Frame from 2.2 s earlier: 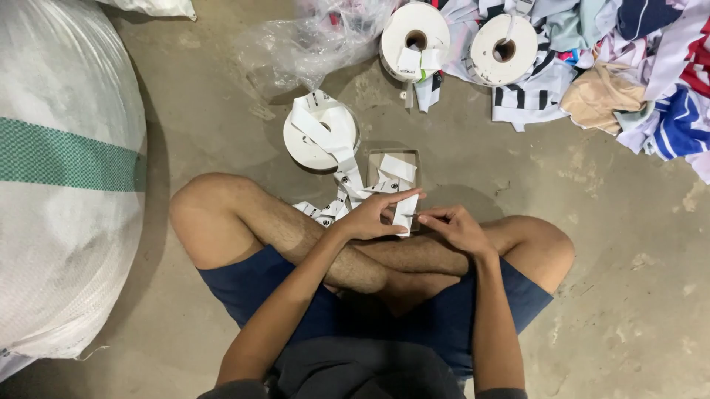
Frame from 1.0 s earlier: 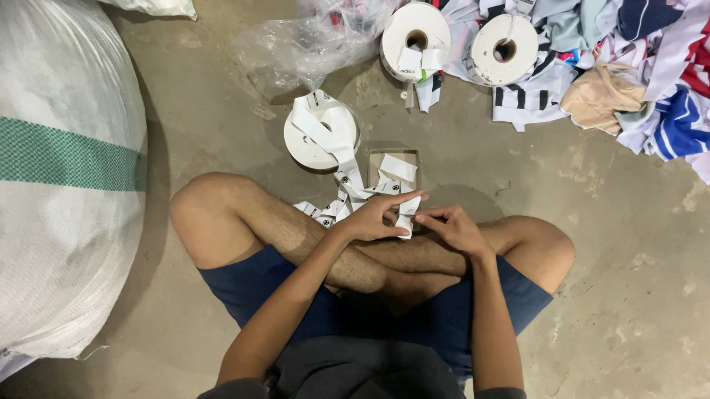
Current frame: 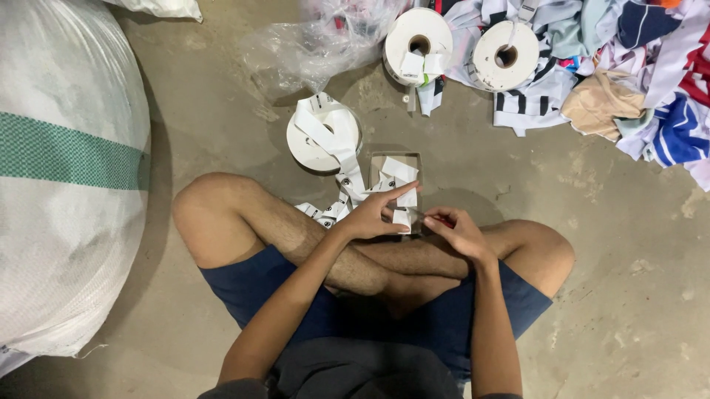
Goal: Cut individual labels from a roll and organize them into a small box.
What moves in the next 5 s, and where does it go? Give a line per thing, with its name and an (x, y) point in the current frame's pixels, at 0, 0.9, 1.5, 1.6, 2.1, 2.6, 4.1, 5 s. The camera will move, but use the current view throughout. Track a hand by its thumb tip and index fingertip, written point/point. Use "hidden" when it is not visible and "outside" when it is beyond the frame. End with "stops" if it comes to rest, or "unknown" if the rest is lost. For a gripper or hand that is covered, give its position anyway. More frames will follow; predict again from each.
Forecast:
red thread snips: (433, 217) (425, 193) (431, 200) (434, 198) (462, 187) (441, 195) (454, 197) (444, 198)
white printed label strip: (405, 205) (383, 180) (396, 205) (400, 204) (419, 187) (390, 193) (411, 198) (400, 182)
left hand: (411, 232)/(421, 179) (386, 183)/(388, 185) (407, 213)/(406, 204) (407, 217)/(401, 195) (391, 197)/(394, 195) (395, 196)/(397, 189) (409, 217)/(408, 180) (398, 199)/(396, 154)
right hand: (424, 219)/(420, 217) (407, 193)/(416, 188) (403, 202)/(408, 198) (410, 194)/(413, 199) (447, 183)/(445, 187) (430, 188)/(428, 197) (411, 188)/(437, 210) (404, 202)/(434, 214)

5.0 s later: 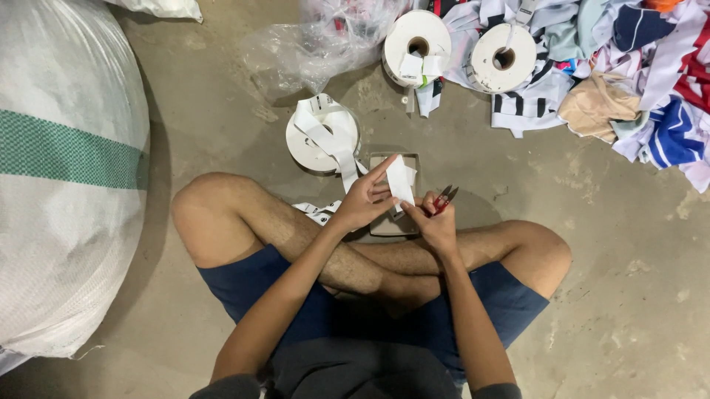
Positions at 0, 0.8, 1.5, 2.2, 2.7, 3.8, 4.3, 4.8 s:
red thread snips: (443, 199) (441, 203) (440, 201) (455, 201) (462, 195) (463, 199) (440, 222) (453, 199)
white printed label strip: (399, 183) (396, 185) (402, 192) (403, 196) (401, 188) (409, 186) (395, 198) (399, 202)
left hand: (397, 200)/(395, 155) (395, 204)/(401, 153) (396, 209)/(409, 170) (403, 201)/(405, 190) (394, 187)/(398, 179) (404, 200)/(404, 192) (395, 186)/(399, 177) (402, 207)/(406, 182)
right hand: (403, 203)/(433, 215) (401, 208)/(430, 218) (405, 202)/(432, 214) (417, 194)/(440, 212) (444, 187)/(447, 196) (422, 193)/(448, 202) (393, 218)/(424, 229) (417, 196)/(440, 209)

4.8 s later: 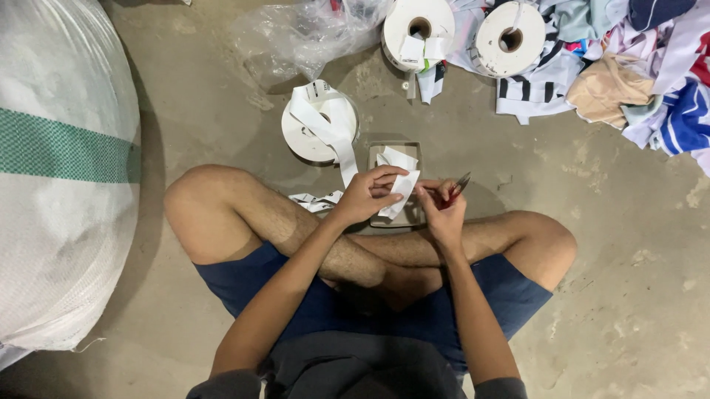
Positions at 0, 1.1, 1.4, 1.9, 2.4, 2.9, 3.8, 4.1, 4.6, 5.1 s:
red thread snips: (456, 190) (453, 195) (455, 197) (457, 200) (469, 220) (486, 227) (481, 223) (448, 199) (427, 210) (425, 207)
white printed label strip: (401, 193) (404, 200) (404, 199) (407, 194) (415, 200) (424, 205) (419, 211) (403, 192) (402, 199) (403, 204)
left hand: (403, 198)/(408, 172) (404, 206)/(409, 173) (405, 207)/(412, 168) (402, 207)/(411, 161) (407, 219)/(416, 165) (417, 230)/(425, 162) (415, 224)/(419, 167) (399, 203)/(407, 161) (398, 210)/(409, 169) (402, 216)/(415, 175)
right hand: (418, 187)/(443, 199) (413, 192)/(442, 204) (410, 194)/(442, 206) (408, 200)/(441, 210) (416, 212)/(455, 225) (428, 216)/(469, 232) (421, 208)/(461, 233) (446, 198)/(436, 200) (431, 208)/(418, 209) (433, 207)/(419, 211)

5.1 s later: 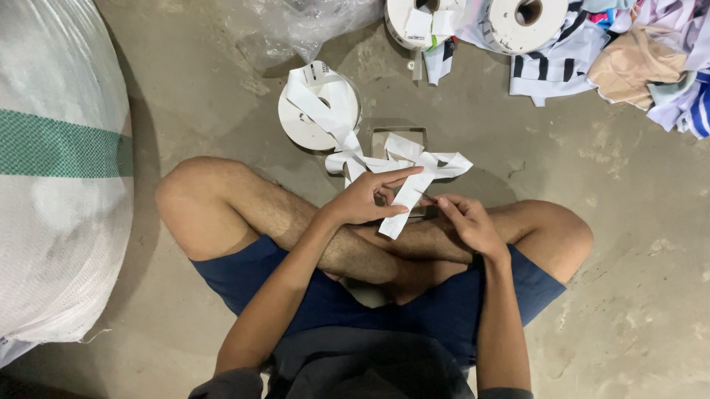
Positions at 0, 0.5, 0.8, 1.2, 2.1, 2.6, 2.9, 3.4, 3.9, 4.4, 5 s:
red thread snips: (430, 199) (428, 203) (428, 202) (428, 203) (430, 202) (435, 203) (434, 201) (452, 187) (440, 198) (437, 195) (447, 186)
white printed label strip: (407, 197) (411, 197) (411, 196) (412, 197) (411, 197) (411, 196) (410, 194) (408, 181) (407, 174) (401, 181) (398, 190)
left hand: (405, 210)/(419, 167) (407, 211)/(421, 169) (408, 211)/(420, 166) (410, 211)/(422, 166) (409, 211)/(421, 166) (407, 209)/(416, 166) (408, 209)/(416, 160) (401, 185)/(407, 150) (396, 179)/(403, 168) (392, 181)/(389, 186) (400, 174)/(405, 172)
right hand: (439, 200)/(424, 203) (430, 200)/(418, 204) (431, 199)/(419, 201) (432, 202)/(421, 201) (439, 202)/(424, 207) (442, 202)/(426, 210) (440, 200)/(425, 206) (452, 191)/(440, 196) (401, 206)/(423, 171) (407, 208)/(420, 180) (414, 191)/(438, 194)

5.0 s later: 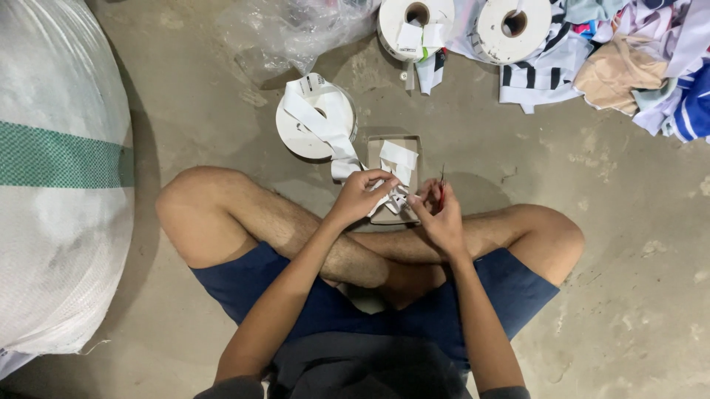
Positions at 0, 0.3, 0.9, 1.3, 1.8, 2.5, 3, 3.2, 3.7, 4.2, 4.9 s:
red thread snips: (442, 191) (461, 188) (472, 193) (470, 192) (458, 190) (439, 205) (446, 200) (445, 202) (448, 200) (428, 198) (424, 204)
white printed label strip: (394, 195) (409, 192) (412, 197) (412, 198) (402, 202) (405, 197) (406, 194) (403, 197) (403, 194) (395, 189) (397, 190)
left hand: (395, 179)/(400, 177) (401, 187)/(406, 180) (401, 203)/(403, 195) (404, 208)/(403, 186) (407, 214)/(416, 188) (400, 201)/(415, 189) (409, 200)/(417, 187) (406, 192)/(414, 189) (407, 193)/(409, 182) (398, 186)/(403, 176) (399, 187)/(401, 180)
right hand: (410, 196)/(434, 199) (427, 189)/(451, 197) (437, 188)/(459, 198) (436, 186)/(458, 200) (427, 186)/(447, 196) (412, 204)/(436, 219) (417, 198)/(440, 218) (423, 197)/(440, 215) (418, 199)/(443, 215) (439, 198)/(416, 208) (431, 199)/(430, 229)

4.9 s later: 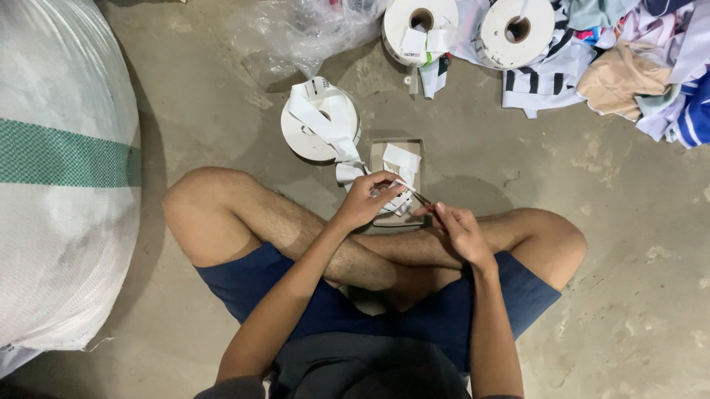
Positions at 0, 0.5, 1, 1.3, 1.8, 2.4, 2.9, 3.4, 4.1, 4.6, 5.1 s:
white printed label strip: (401, 192) (401, 193) (400, 201) (402, 201) (403, 203) (402, 204) stops
left hand: (403, 188)/(405, 181) (403, 187)/(407, 183) (408, 198)/(412, 195) (408, 198)/(411, 197) (408, 197)/(412, 199) (408, 200)/(413, 197) (409, 203)/(410, 203) (409, 204)/(408, 203) (411, 209)/(408, 208) (408, 203)/(408, 203) (409, 201)/(412, 199)
right hand: (435, 201)/(434, 231) (437, 198)/(437, 231) (430, 199)/(432, 230) (433, 200)/(434, 228) (433, 206)/(426, 222) (429, 211)/(418, 223) (429, 212)/(418, 223) (427, 210)/(417, 224) (423, 212)/(418, 225) (429, 210)/(418, 222) (430, 210)/(418, 222)

